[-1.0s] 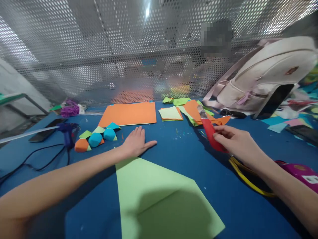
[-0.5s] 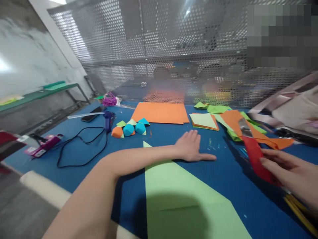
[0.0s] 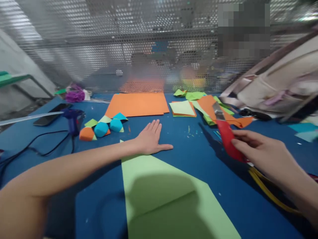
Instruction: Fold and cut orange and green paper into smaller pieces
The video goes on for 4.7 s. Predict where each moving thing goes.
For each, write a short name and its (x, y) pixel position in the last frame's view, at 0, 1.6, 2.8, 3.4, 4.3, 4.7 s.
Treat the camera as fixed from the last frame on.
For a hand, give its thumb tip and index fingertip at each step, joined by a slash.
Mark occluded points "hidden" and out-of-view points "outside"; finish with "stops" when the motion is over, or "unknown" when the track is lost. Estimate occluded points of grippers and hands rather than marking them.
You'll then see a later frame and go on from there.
red utility knife: (226, 133) (219, 137) (227, 129) (228, 129) (227, 130) (233, 128)
left hand: (173, 146)/(160, 125) (186, 143)/(177, 126) (203, 149)/(188, 126) (202, 148)/(186, 126) (220, 144)/(207, 124) (214, 148)/(209, 132)
right hand: (231, 141)/(226, 135) (226, 145)/(220, 141) (235, 139)/(227, 134) (235, 140)/(227, 134) (234, 140)/(226, 133) (239, 140)/(231, 133)

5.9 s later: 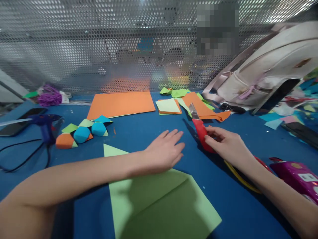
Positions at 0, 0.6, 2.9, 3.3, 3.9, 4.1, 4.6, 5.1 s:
red utility knife: (200, 128) (187, 131) (183, 148) stops
large light green paper sheet: (158, 201) (158, 201) hidden (125, 132) (134, 165) (134, 164) (137, 148) (113, 102)
left hand: (182, 155)/(181, 148) (117, 151)/(122, 147) unknown
right hand: (205, 137)/(200, 133) (196, 137)/(197, 135) (209, 189)/(203, 187) (164, 155)/(161, 141) (166, 157)/(163, 141) (165, 159)/(165, 140) (171, 141)/(171, 120) (144, 115)/(146, 99)

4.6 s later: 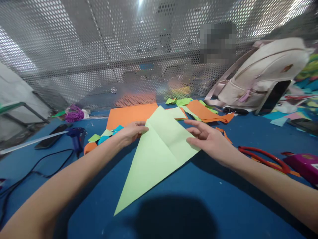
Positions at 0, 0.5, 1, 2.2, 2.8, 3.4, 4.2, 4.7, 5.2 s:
large light green paper sheet: (155, 149) (144, 110) (132, 158) (151, 174) (149, 169) stops
left hand: (151, 130)/(150, 126) (130, 97)/(125, 94) (108, 155)/(108, 152) (111, 212)/(122, 206) (116, 194)/(111, 198) (117, 192)/(110, 196) (114, 196)/(109, 200) (114, 195)/(110, 192) (115, 194)/(116, 193)
right hand: (185, 138)/(182, 123) (162, 118)/(162, 107) (170, 154)/(163, 153) (177, 178)/(187, 190) (173, 170)/(192, 180) (171, 174)/(188, 182) (168, 175)/(185, 181) (169, 176)/(184, 180) (174, 170)/(186, 180)

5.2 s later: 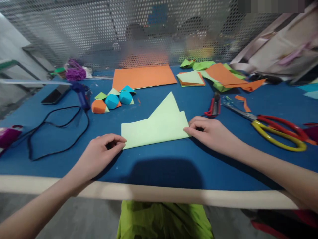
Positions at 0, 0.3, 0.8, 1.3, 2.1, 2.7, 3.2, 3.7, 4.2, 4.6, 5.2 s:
right hand: (184, 128)/(196, 137) (187, 128)/(196, 135) (190, 125)/(195, 134) (187, 130)/(196, 137) (187, 130)/(196, 137) (186, 131)/(194, 138) (185, 133)/(193, 138) stops

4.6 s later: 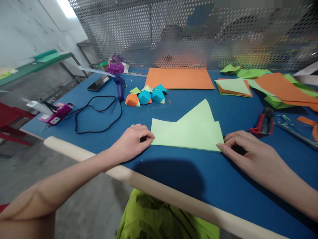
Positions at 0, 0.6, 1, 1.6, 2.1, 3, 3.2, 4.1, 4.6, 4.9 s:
left hand: (150, 138)/(153, 143) (151, 138)/(154, 142) (151, 138)/(153, 143) (152, 140)/(167, 144) (154, 141)/(167, 144) (160, 144)/(169, 142) (160, 144)/(170, 142) (182, 160)/(191, 146) stops
right hand: (220, 145)/(229, 153) (220, 145)/(228, 153) (220, 145)/(230, 153) (223, 145)/(227, 143) (223, 148)/(199, 145) (230, 147)/(217, 144) (227, 149)/(216, 146) (194, 124)/(190, 114) (191, 116)/(189, 105) (189, 122)/(183, 110)

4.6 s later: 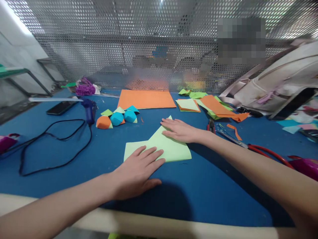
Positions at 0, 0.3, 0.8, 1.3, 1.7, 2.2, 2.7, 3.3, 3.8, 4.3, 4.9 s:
left hand: (159, 182)/(164, 162) (159, 181)/(164, 162) (159, 182)/(165, 161) (160, 190)/(165, 163) (152, 194)/(159, 163) (120, 193)/(131, 163) (129, 186)/(135, 175) (140, 196)/(139, 185) (136, 196)/(138, 182) (142, 198)/(146, 181) (133, 210)/(138, 181)
right hand: (161, 134)/(159, 124) (159, 140)/(155, 128) (163, 155)/(156, 144) (163, 155)/(157, 143) (168, 154)/(163, 141) (187, 153)/(179, 141) (156, 156)/(149, 155) (140, 156)/(141, 159) unknown

